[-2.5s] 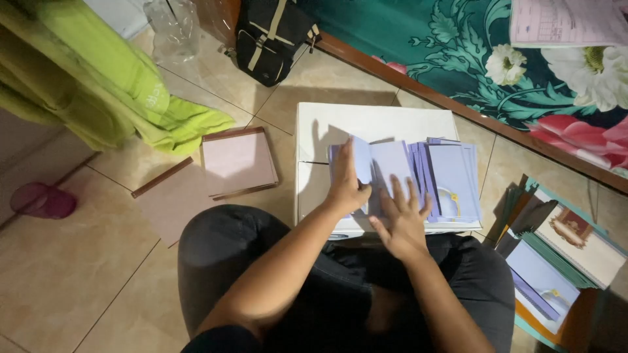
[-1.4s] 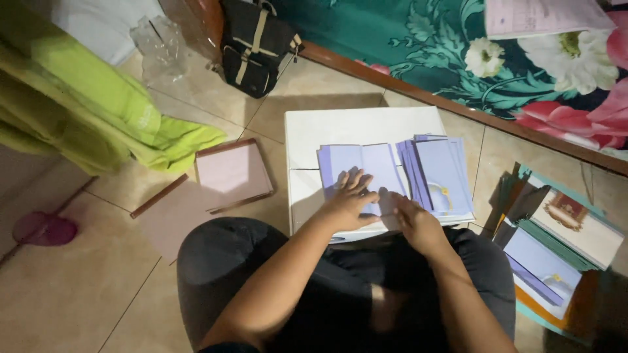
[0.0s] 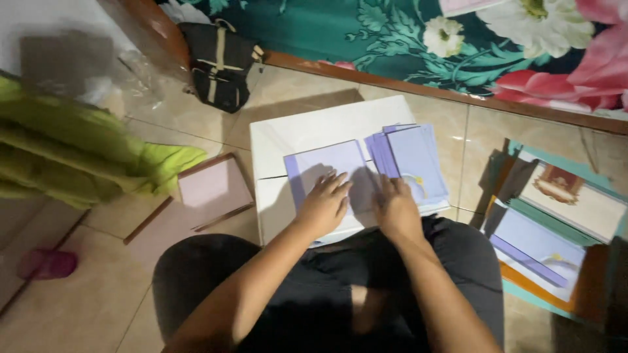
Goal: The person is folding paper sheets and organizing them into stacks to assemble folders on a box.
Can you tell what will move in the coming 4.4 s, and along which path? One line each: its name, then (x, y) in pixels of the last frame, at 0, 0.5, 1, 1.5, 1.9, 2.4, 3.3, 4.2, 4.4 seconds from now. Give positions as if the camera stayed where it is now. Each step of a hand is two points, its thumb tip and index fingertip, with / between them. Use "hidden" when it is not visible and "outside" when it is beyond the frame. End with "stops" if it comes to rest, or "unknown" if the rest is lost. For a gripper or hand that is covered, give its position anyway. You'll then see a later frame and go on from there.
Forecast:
lavender folder sheet: (330, 179) (323, 187) (324, 184) (324, 185) (318, 185) (324, 187) (418, 167) stops
left hand: (346, 199)/(351, 184) (333, 211)/(333, 186) (313, 193)/(309, 167) (312, 190)/(309, 170) (333, 206)/(329, 186) (333, 204)/(334, 187) (345, 206)/(337, 184) (310, 185)/(291, 162) (319, 193)/(315, 173)
right hand: (374, 200)/(381, 178) (364, 201)/(370, 182) (322, 226)/(324, 211) (316, 174)/(317, 153) (347, 225)/(345, 217) (359, 208)/(355, 201) (421, 174)/(430, 166) (314, 231)/(316, 207) (329, 216)/(329, 201)

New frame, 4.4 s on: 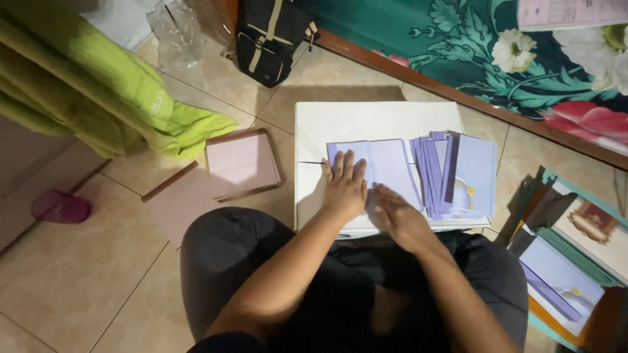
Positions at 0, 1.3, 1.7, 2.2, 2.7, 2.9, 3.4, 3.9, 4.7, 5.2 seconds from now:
lavender folder sheet: (371, 177) (383, 176) (476, 164) (481, 176) (481, 176) (481, 176) (481, 176) (481, 176) hidden hidden
lavender folder sheet: hidden hidden (374, 176) (374, 176) (374, 174) (371, 176) (374, 178) (370, 178) (460, 172) (476, 173)
left hand: (365, 183)/(363, 162) (383, 193)/(377, 194) (411, 207)/(413, 179) (390, 200)/(375, 174) (370, 162)/(373, 164) (364, 178)/(366, 145) (365, 182)/(357, 157) (391, 218)/(388, 199) (426, 225)/(432, 197) (391, 199)/(381, 174)
right hand: (377, 209)/(376, 193) (412, 201)/(406, 197) (481, 193)/(483, 186) (403, 189)/(421, 182) (382, 197)/(372, 183) (366, 209)/(365, 197) (368, 178)/(369, 154) (410, 212)/(404, 190) (466, 193)/(466, 188) (405, 187)/(418, 176)

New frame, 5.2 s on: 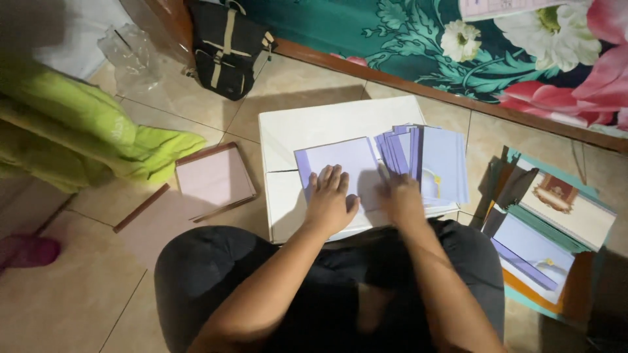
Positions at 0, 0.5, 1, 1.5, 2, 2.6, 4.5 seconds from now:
lavender folder sheet: (339, 178) (336, 177) (339, 179) (336, 178) (329, 171) (457, 163) (436, 170)
lavender folder sheet: hidden hidden hidden hidden (371, 176) (371, 176) (333, 183)
left hand: (357, 200)/(346, 177) (331, 177)/(336, 180) (334, 189)/(329, 166) (357, 203)/(357, 186) (347, 187)/(355, 159) (454, 202)/(451, 163) (327, 178)/(319, 156)
right hand: (371, 187)/(382, 174) (349, 199)/(343, 189) (331, 173)/(328, 149) (371, 241)/(366, 215) (539, 215)/(543, 204) (511, 200)/(507, 192) (343, 206)/(341, 193)

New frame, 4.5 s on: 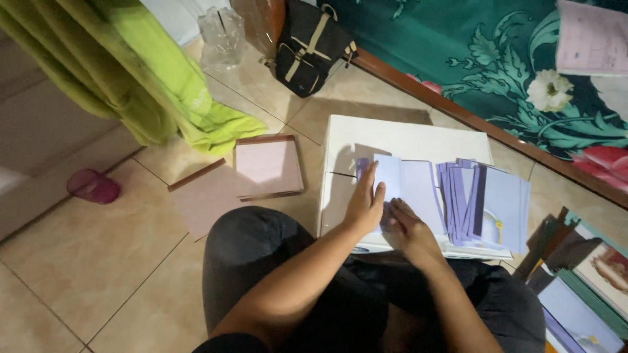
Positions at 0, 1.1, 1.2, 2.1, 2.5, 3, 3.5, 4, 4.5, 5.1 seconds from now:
lavender folder sheet: (395, 194) (393, 191) (393, 193) (487, 184) (500, 202) stops
lavender folder sheet: hidden hidden hidden (401, 193) (401, 193) (395, 194) (397, 197) (393, 194) (397, 201) (458, 194)
left hand: (385, 188)/(380, 166) (406, 232)/(408, 215) (407, 235)/(411, 214) (425, 227)/(433, 208) (411, 224)/(410, 200) (404, 219)/(398, 196) (387, 187)/(376, 159) (386, 200)/(386, 177) (410, 241)/(406, 220) (441, 235)/(440, 231)
right hand: (393, 219)/(390, 206) (424, 227)/(416, 212) (420, 224)/(417, 208) (496, 213)/(498, 212) (448, 208)/(460, 203) (418, 221)/(438, 204) (378, 229)/(383, 212) (393, 198)/(390, 171) (426, 226)/(423, 210) (458, 208)/(437, 215)

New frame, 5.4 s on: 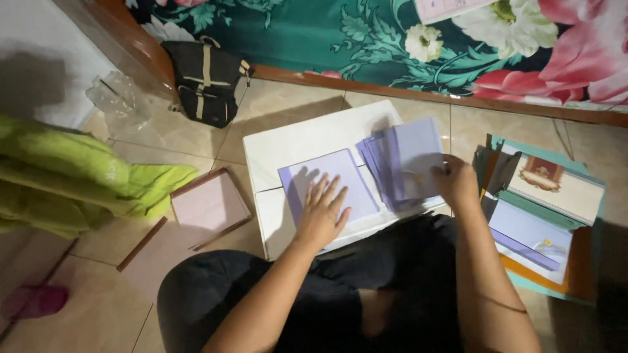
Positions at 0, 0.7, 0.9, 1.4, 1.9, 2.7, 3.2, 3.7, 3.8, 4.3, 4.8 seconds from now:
white cardboard box: (332, 177) (332, 177) (332, 177) (332, 177) (332, 177) (326, 173) (326, 162) (326, 167) (326, 167) (341, 168) (353, 186)
lavender folder sheet: (414, 159) (404, 172) stops
lavender folder sheet: (327, 192) (327, 192) (325, 193) (325, 192) (319, 192) (318, 185) (317, 168) (315, 168) (315, 169) (326, 176) (333, 191)
left hand: (352, 212)/(347, 192) (336, 215)/(326, 194) (332, 214)/(323, 194) (328, 191)/(329, 191) (314, 201)/(289, 172) (339, 227)/(319, 196) (320, 194)/(314, 178) (317, 197)/(307, 179) (316, 199)/(306, 181) (319, 209)/(313, 186) (325, 226)/(317, 200)
right hand: (433, 173)/(441, 161) (364, 194)/(366, 183) (357, 199)/(368, 186) (347, 203)/(338, 188) (334, 206)/(341, 178) (328, 214)/(322, 193) (319, 197)/(318, 175) (322, 198)/(319, 177) (321, 200)/(319, 179) (323, 213)/(327, 187) (329, 236)/(331, 204)

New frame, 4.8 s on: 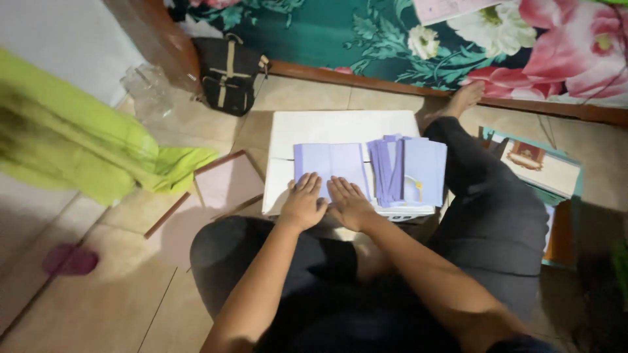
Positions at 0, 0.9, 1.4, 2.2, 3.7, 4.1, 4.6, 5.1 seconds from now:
white cardboard box: (349, 165) (346, 168) (347, 169) (334, 166) stops
lavender folder sheet: (332, 173) (330, 176) (331, 176) (323, 182) (403, 153) (398, 168) stops
left hand: (325, 201)/(318, 181) (320, 197)/(316, 179) (316, 195)/(308, 181) (305, 195)/(299, 189) (332, 207)/(328, 188) (335, 212)/(329, 192) (331, 209)/(325, 198) (326, 210)/(322, 203)
right hand: (328, 209)/(330, 184) (323, 222)/(328, 186) (327, 230)/(327, 188) (331, 204)/(337, 186) (420, 172)/(426, 160) (349, 193)/(363, 187) (350, 189)/(351, 172) (350, 188)/(348, 173)

